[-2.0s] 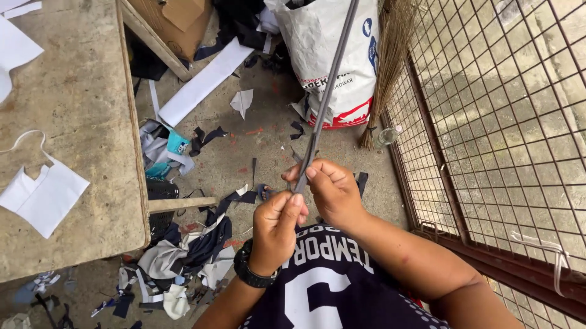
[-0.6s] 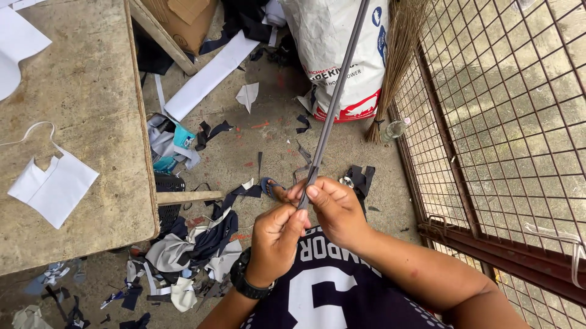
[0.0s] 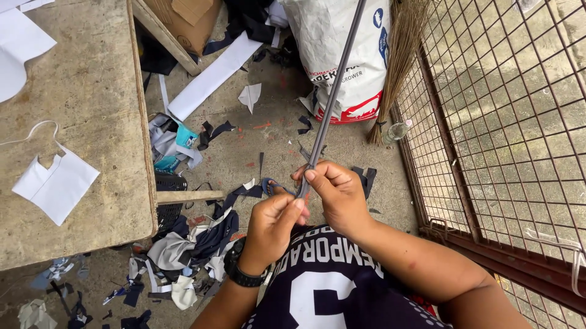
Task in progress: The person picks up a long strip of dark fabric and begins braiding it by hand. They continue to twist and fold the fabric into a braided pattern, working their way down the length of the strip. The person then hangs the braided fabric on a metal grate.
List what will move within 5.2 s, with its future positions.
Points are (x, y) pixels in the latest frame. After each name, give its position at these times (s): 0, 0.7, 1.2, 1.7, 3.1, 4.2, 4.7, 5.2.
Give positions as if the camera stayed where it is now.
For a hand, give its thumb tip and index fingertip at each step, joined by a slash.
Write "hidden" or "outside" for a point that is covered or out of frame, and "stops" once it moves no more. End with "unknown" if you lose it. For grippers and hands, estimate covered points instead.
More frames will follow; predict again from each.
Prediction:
long dark gray fabric strip: (333, 97) (336, 120) (335, 109) (327, 119) (314, 148) (305, 162) (309, 156) (315, 130)
left hand: (300, 201)/(307, 217) (300, 241)/(304, 259) (299, 229)/(307, 246) (289, 243)/(294, 261) (277, 278)/(282, 300) (278, 256)/(290, 267) (281, 238)/(294, 247) (279, 225)/(286, 244)
right hand: (308, 173)/(306, 184) (308, 225)/(292, 232) (306, 201)/(311, 215) (297, 207)/(295, 217) (286, 210)/(286, 222) (280, 209)/(276, 220) (278, 212)/(275, 223) (302, 170)/(292, 170)

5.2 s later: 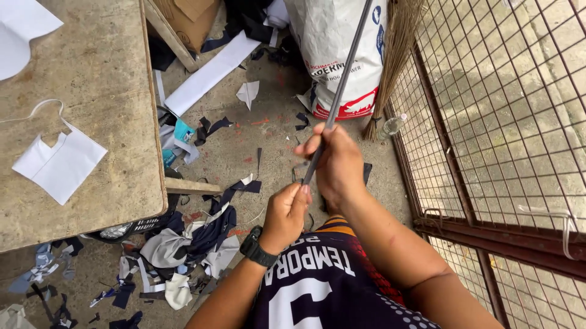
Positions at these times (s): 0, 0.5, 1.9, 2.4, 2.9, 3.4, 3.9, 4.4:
long dark gray fabric strip: (340, 92) (342, 66) (333, 22) (333, 47) (324, 68) (328, 86) (331, 80) (342, 16)
left hand: (304, 185)/(309, 205) (295, 180)/(298, 195) (267, 173)/(273, 186) (266, 175)/(273, 189) (269, 178)/(272, 192) (290, 192)/(295, 205) (286, 187)/(288, 203) (293, 137)/(285, 128)
right hand: (326, 132)/(316, 132) outside outside unknown

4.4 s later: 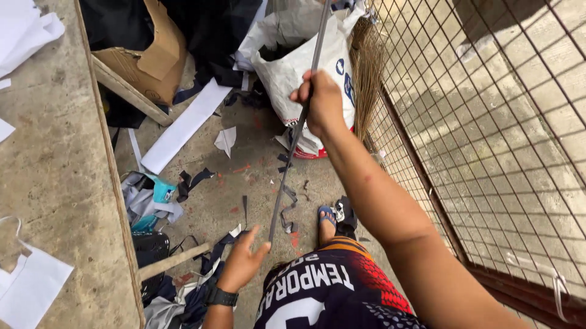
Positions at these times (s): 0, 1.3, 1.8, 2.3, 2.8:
long dark gray fabric strip: (302, 121) (288, 9) outside outside outside
left hand: (269, 240)/(260, 223) (249, 101)/(248, 119) (238, 101)/(238, 117) (237, 103)/(237, 118) outside
right hand: (314, 74)/(305, 74) outside outside outside outside

